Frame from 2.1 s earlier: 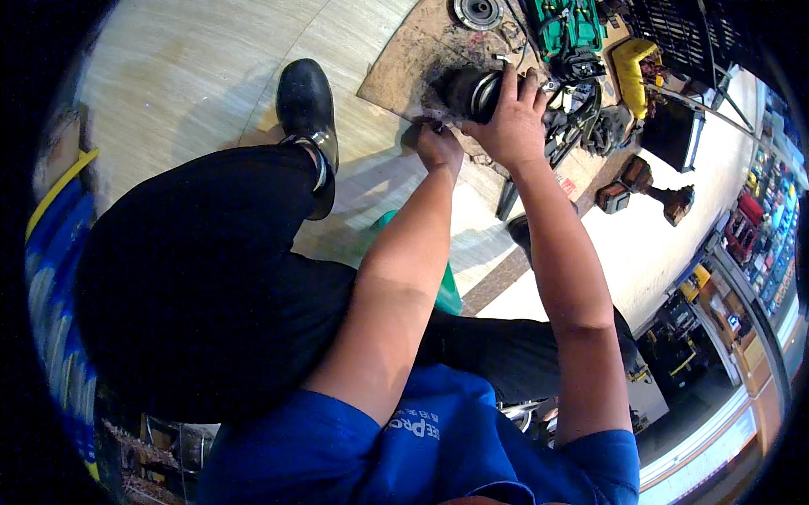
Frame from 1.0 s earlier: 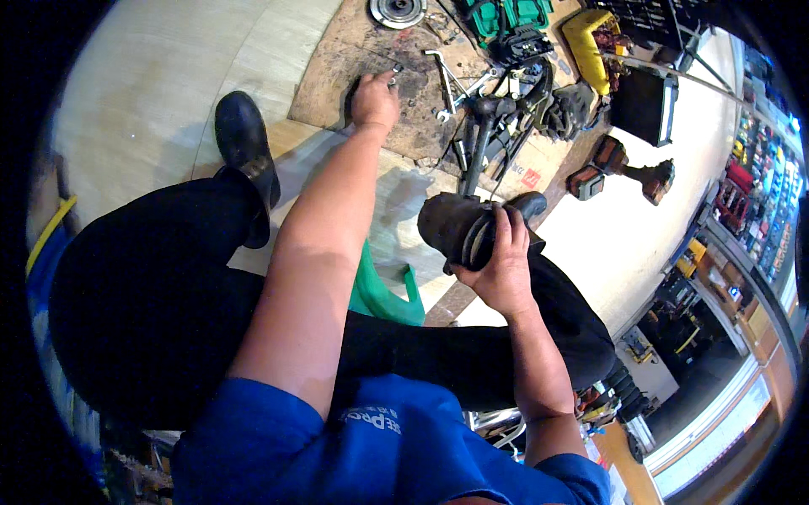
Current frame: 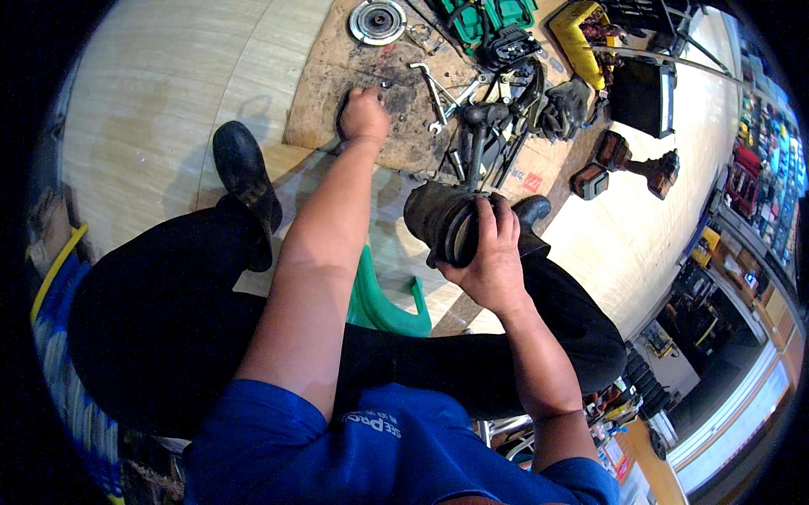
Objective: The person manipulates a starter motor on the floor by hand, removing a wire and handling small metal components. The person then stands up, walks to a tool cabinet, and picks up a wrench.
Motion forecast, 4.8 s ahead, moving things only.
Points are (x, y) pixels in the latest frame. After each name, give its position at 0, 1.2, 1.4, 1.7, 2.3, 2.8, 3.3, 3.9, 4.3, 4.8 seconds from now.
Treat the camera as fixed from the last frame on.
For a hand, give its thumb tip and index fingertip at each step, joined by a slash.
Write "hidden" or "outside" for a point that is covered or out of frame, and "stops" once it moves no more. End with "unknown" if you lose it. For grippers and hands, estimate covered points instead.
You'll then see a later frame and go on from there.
dark cylindrical motor with pulley: (445, 222) (440, 217) (439, 216) (432, 205) (393, 134) (381, 117) (396, 118) stops
three-jaw metal gear puller: (525, 93) (525, 93) (525, 93) (525, 93) (525, 93) (525, 93) (525, 93) (525, 93) (523, 82) (561, 92)
left hand: (382, 103)/(375, 95) (378, 18)/(372, 14) (373, 15)/(367, 13) (333, 37)/(331, 37) (313, 34)/(315, 33) (346, 44)/(350, 44) (338, 16)/(340, 15) (501, 306)/(534, 235) (418, 201)/(448, 127) (449, 212)/(488, 147)

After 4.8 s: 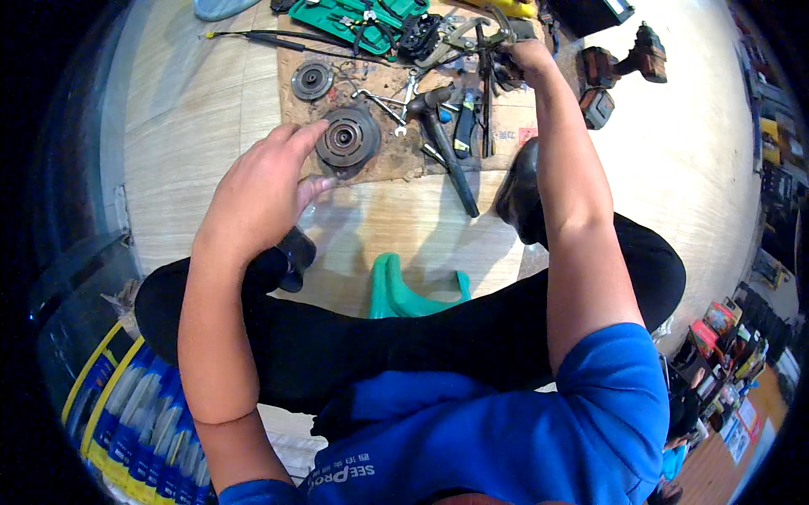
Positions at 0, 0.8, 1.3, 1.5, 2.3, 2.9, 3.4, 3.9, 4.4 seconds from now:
three-jaw metal gear puller: (480, 40) (364, 152) (284, 198) (287, 198) (302, 166) (305, 151) (307, 153) (324, 157) (314, 151)
left hand: (317, 182)/(320, 127) (328, 132)/(360, 110) (249, 172)/(285, 163) (244, 169)/(281, 163) (252, 139)/(305, 140) (255, 111)/(300, 121) (259, 109)/(288, 120) (302, 105)/(319, 107) (321, 131)/(320, 110)
right hand: (499, 44)/(504, 53) (446, 133)/(438, 132) (330, 224)/(316, 132) (342, 230)/(310, 159) (361, 132)/(373, 120) (338, 132)/(341, 121) (329, 137)/(326, 123) (337, 124)/(328, 119) (361, 130)/(339, 121)

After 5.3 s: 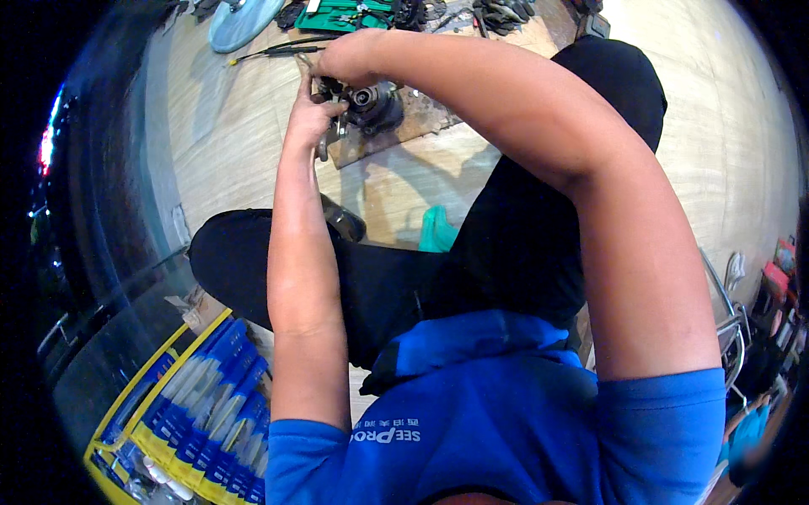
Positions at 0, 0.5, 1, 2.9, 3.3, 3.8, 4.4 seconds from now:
three-jaw metal gear puller: (329, 98) (352, 130) (359, 118) (364, 79) (344, 61) (338, 70) (338, 71)
left hand: (346, 107)/(310, 71) (369, 118)/(356, 90) (369, 125)/(344, 102) (380, 93)/(370, 78) (375, 78)/(366, 75) (360, 79)/(355, 80) (356, 78)/(349, 78)
right hand: (352, 82)/(331, 83) (366, 116)/(358, 108) (340, 97)/(334, 90) (334, 65)/(340, 46) (321, 49)/(321, 41) (317, 57)/(318, 50) (324, 57)/(326, 48)

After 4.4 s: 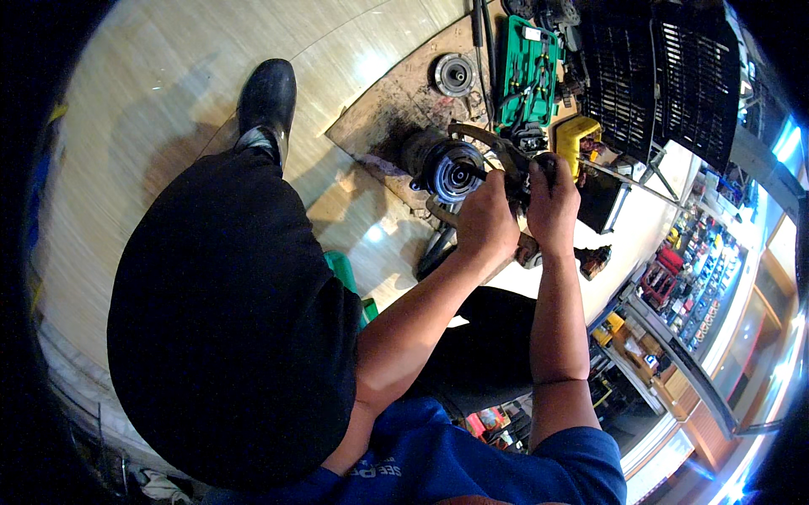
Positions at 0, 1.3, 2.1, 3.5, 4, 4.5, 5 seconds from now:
three-jaw metal gear puller: (512, 174) (517, 178) (518, 185) stops
right hand: (536, 166)/(543, 162) (526, 187)/(537, 181) (536, 204)/(547, 204) (541, 195)/(531, 192) (541, 195)/(529, 199) (544, 201)/(547, 204) (538, 203)/(546, 207)

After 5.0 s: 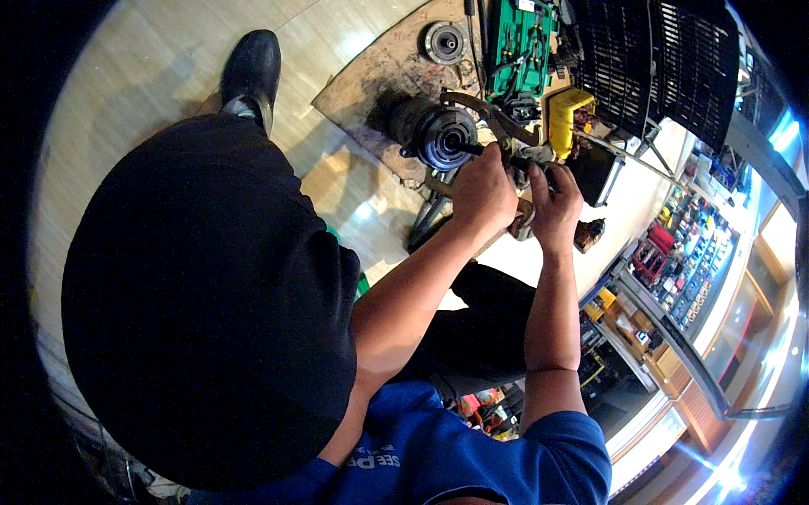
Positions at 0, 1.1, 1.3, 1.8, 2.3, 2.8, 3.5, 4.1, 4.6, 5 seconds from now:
three-jaw metal gear puller: (516, 157) (516, 160) (517, 160) (509, 165) (498, 141) (471, 125) (462, 107) (455, 102) (455, 101) (451, 96)
left hand: (505, 172)/(495, 159) (505, 169)/(493, 158) (504, 169)/(492, 158) (496, 169)/(489, 153) (490, 144)/(491, 134) (476, 122)/(475, 117) (478, 115)/(475, 113) (468, 106)/(474, 117) stops
right hand: (534, 169)/(541, 174) (535, 171)/(540, 169) (534, 172)/(540, 166) (525, 180)/(535, 169) (516, 173)/(517, 148) (473, 152)/(467, 147) (408, 144)/(397, 136) (400, 138)/(399, 136) (397, 139)/(398, 137) (393, 133)/(395, 132)

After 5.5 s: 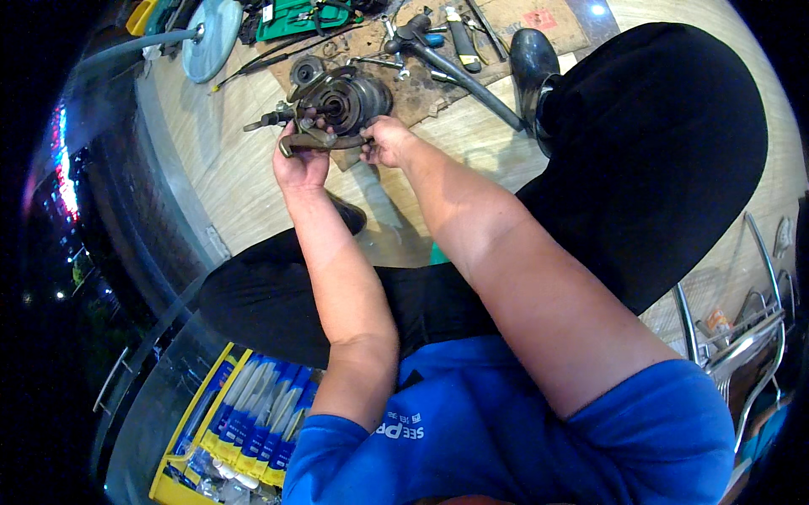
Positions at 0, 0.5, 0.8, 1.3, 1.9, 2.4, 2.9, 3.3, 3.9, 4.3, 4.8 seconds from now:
three-jaw metal gear puller: (298, 116) (297, 116) (302, 110) (313, 133) (308, 99) (300, 114) (302, 114) (300, 127) (299, 115) stops
right hand: (363, 130)/(361, 128) (369, 124)/(368, 122) (273, 72)/(279, 57) (275, 128)/(267, 120) (329, 47)/(338, 39) (366, 126)/(360, 130) (370, 96)/(375, 99) (256, 125)/(252, 104) (253, 67)/(265, 55) (370, 121)/(367, 129) (365, 125)/(363, 125)

